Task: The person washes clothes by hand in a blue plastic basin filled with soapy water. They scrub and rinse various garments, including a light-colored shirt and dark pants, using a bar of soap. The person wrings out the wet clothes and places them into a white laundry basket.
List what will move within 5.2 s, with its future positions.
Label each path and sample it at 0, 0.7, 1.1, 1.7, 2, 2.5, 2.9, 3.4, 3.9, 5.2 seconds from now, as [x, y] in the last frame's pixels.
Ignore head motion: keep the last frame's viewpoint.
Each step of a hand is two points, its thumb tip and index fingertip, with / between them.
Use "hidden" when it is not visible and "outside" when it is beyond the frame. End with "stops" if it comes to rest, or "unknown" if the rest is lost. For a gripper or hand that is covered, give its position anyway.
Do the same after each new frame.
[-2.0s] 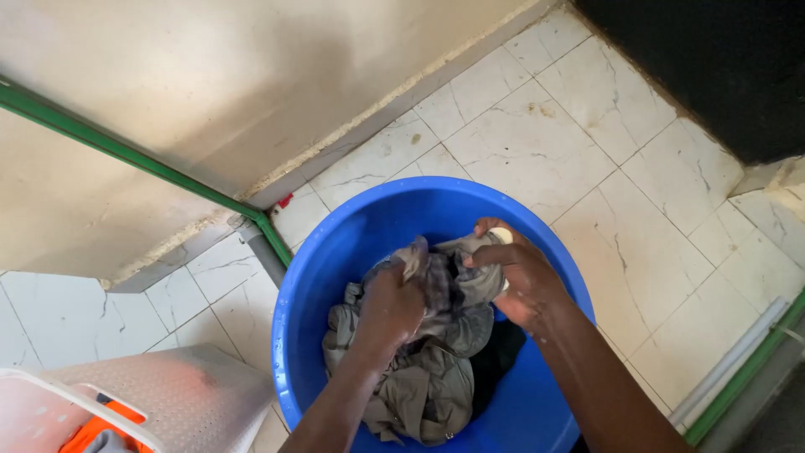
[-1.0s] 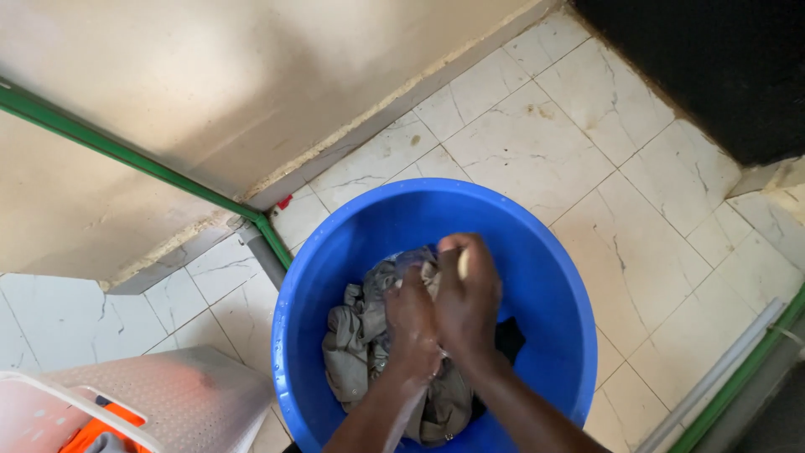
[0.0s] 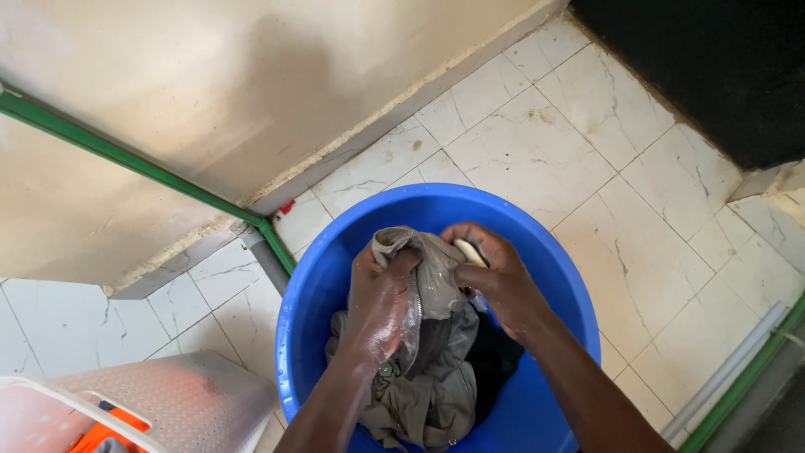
grey-khaki trousers with checked lining: [425, 325] [427, 325] [405, 335] [397, 321] [397, 341] [416, 323] [432, 341] [440, 326] [402, 344] [390, 343]
cream bar of soap: [469, 253] [494, 299] [426, 304] [434, 358] [437, 377] [440, 398] [417, 410] stops
left hand: [422, 250]/[427, 242] [374, 219]/[389, 259] [395, 272]/[402, 298] [390, 264]/[390, 274] [394, 258]/[391, 257] [408, 212]/[374, 210] [446, 293]/[461, 265] [433, 289]/[449, 260] [460, 295]/[461, 306] [452, 287]/[457, 303]
right hand: [463, 288]/[440, 237] [476, 291]/[474, 266] [400, 288]/[395, 289] [425, 272]/[416, 271] [415, 254]/[422, 278] [423, 364]/[421, 363] [453, 275]/[438, 252] [541, 240]/[533, 222] [450, 253]/[442, 277] [456, 248]/[463, 294]

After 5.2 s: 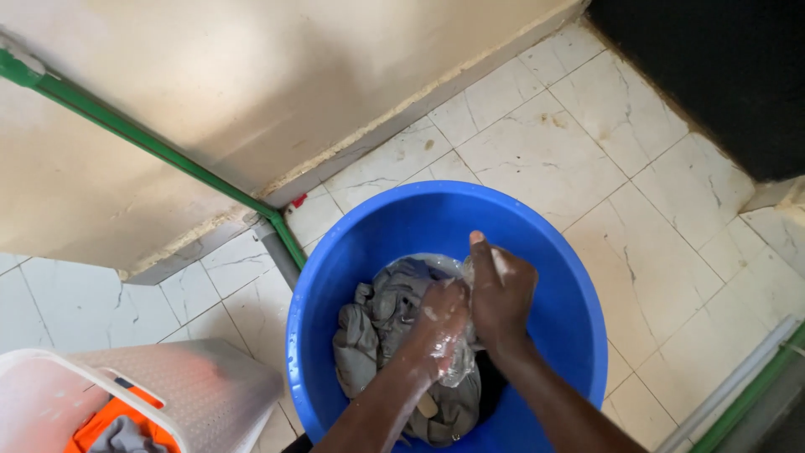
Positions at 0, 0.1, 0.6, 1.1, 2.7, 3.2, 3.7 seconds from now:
grey-khaki trousers with checked lining: [400, 337] [392, 338] [435, 326] [439, 330] [400, 334] [407, 333] [407, 327]
left hand: [462, 286]/[466, 301] [445, 280]/[458, 288] [421, 224]/[430, 248] [418, 232]/[436, 245] [437, 291]/[443, 296] [484, 289]/[472, 275] [447, 313]/[442, 315]
right hand: [469, 245]/[475, 290] [450, 268]/[444, 296] [466, 286]/[473, 294] [467, 245]/[455, 240] [435, 279]/[433, 295] [460, 268]/[454, 250] [413, 310]/[441, 306]

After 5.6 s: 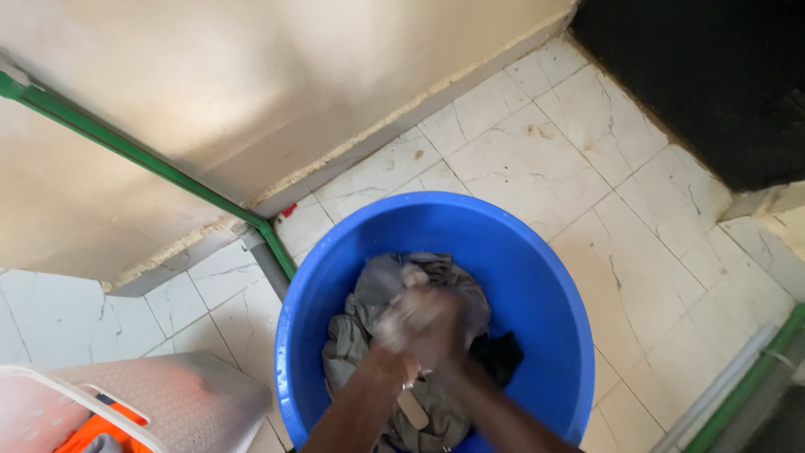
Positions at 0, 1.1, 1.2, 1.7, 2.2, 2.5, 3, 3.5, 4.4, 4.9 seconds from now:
grey-khaki trousers with checked lining: [400, 333] [429, 328] [422, 341] [387, 336] [395, 335] [387, 344] [393, 349] [399, 335] [416, 344] [427, 338]
left hand: [416, 297]/[425, 305] [427, 233]/[430, 284] [424, 234]/[431, 276] [444, 282]/[457, 298] [418, 266]/[419, 268] [428, 342]/[430, 316] [414, 287]/[407, 276] [428, 325]/[431, 325] [410, 280]/[419, 295] [412, 299]/[413, 274]
right hand: [357, 335]/[426, 283] [470, 216]/[459, 219] [438, 235]/[441, 242] [414, 261]/[435, 304] [388, 298]/[396, 278] [410, 292]/[421, 315] [431, 306]/[430, 285] [423, 280]/[429, 290] [418, 273]/[412, 275] [454, 276]/[449, 247]

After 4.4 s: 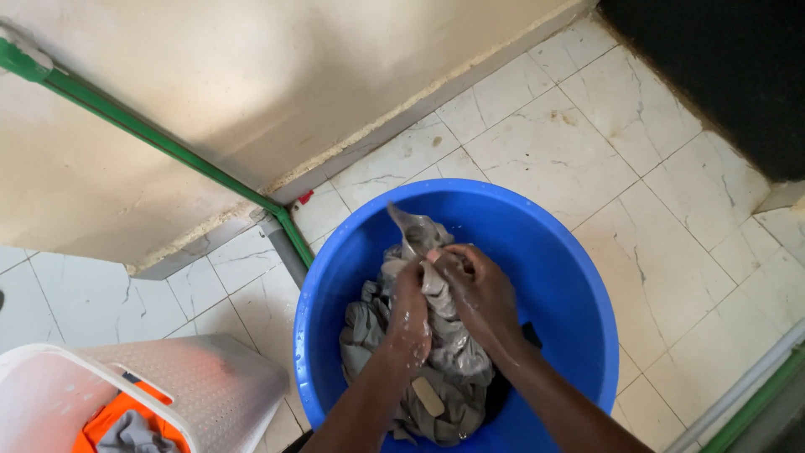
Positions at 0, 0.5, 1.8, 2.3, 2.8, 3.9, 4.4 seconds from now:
grey-khaki trousers with checked lining: [434, 327] [447, 322] [456, 323] [414, 329] [427, 339] [453, 314] [408, 338]
left hand: [429, 264]/[437, 279] [431, 282]/[433, 257] [482, 299]/[461, 279] [450, 264]/[442, 290] [486, 261]/[478, 265] [454, 261]/[453, 289] [459, 230]/[458, 267]
right hand: [439, 256]/[433, 257] [478, 259]/[472, 230] [565, 213]/[543, 220] [501, 215]/[493, 254] [484, 229]/[485, 281] [527, 240]/[572, 228] [477, 262]/[479, 252]

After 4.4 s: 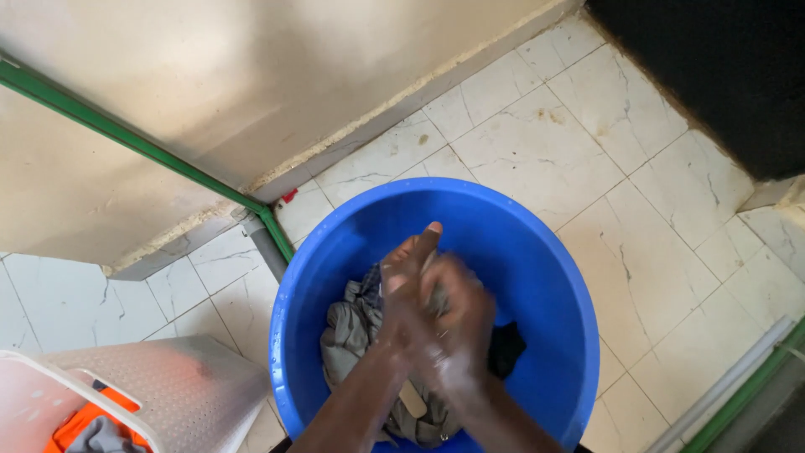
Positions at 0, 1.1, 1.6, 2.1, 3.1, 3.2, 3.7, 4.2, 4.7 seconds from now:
grey-khaki trousers with checked lining: [384, 342] [432, 313] [374, 337] [384, 336] [382, 337] [383, 332] [423, 320] [405, 319] [417, 333]
left hand: [436, 231]/[434, 269] [455, 279]/[437, 289] [418, 256]/[427, 262] [433, 298]/[458, 287] [434, 243]/[452, 261] [407, 282]/[436, 263] [434, 235]/[445, 256] [393, 250]/[391, 252] [410, 271]/[407, 258]
right hand: [455, 264]/[457, 253] [500, 217]/[473, 244] [465, 242]/[456, 264] [445, 238]/[447, 288] [421, 244]/[438, 282] [380, 279]/[405, 314] [470, 212]/[492, 254] [434, 268]/[442, 247] [424, 263]/[429, 255]

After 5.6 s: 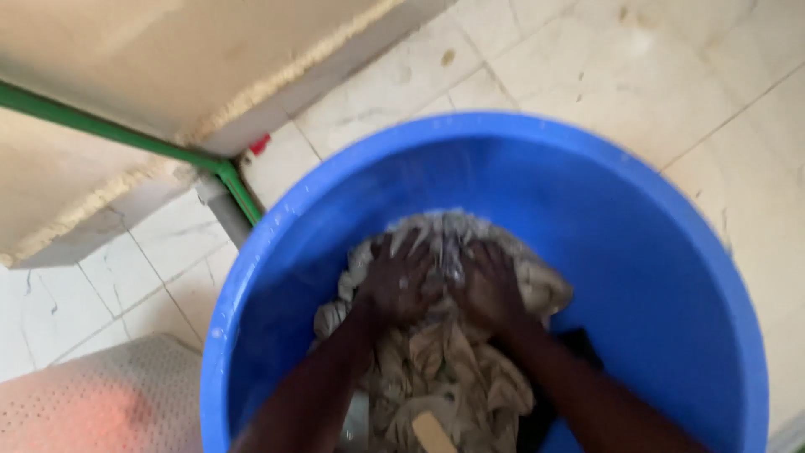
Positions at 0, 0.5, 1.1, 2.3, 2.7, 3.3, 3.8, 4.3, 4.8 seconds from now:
grey-khaki trousers with checked lining: [434, 327] [437, 310] [432, 307] [515, 442] outside outside outside outside outside
left hand: [444, 291]/[428, 259] [456, 284]/[462, 262] [431, 240]/[433, 232] [480, 329]/[409, 267] [485, 310]/[376, 231] [373, 265]/[355, 260] [298, 258]/[340, 260] outside/[668, 443] [566, 332]/[481, 293]
right hand: [444, 281]/[455, 254] [453, 270]/[458, 235] [440, 248]/[462, 249] [699, 267]/[650, 260] [724, 273]/[704, 299] [698, 354]/[665, 354] [738, 270]/[677, 309] [643, 348]/[566, 349] [620, 452]/[561, 388]

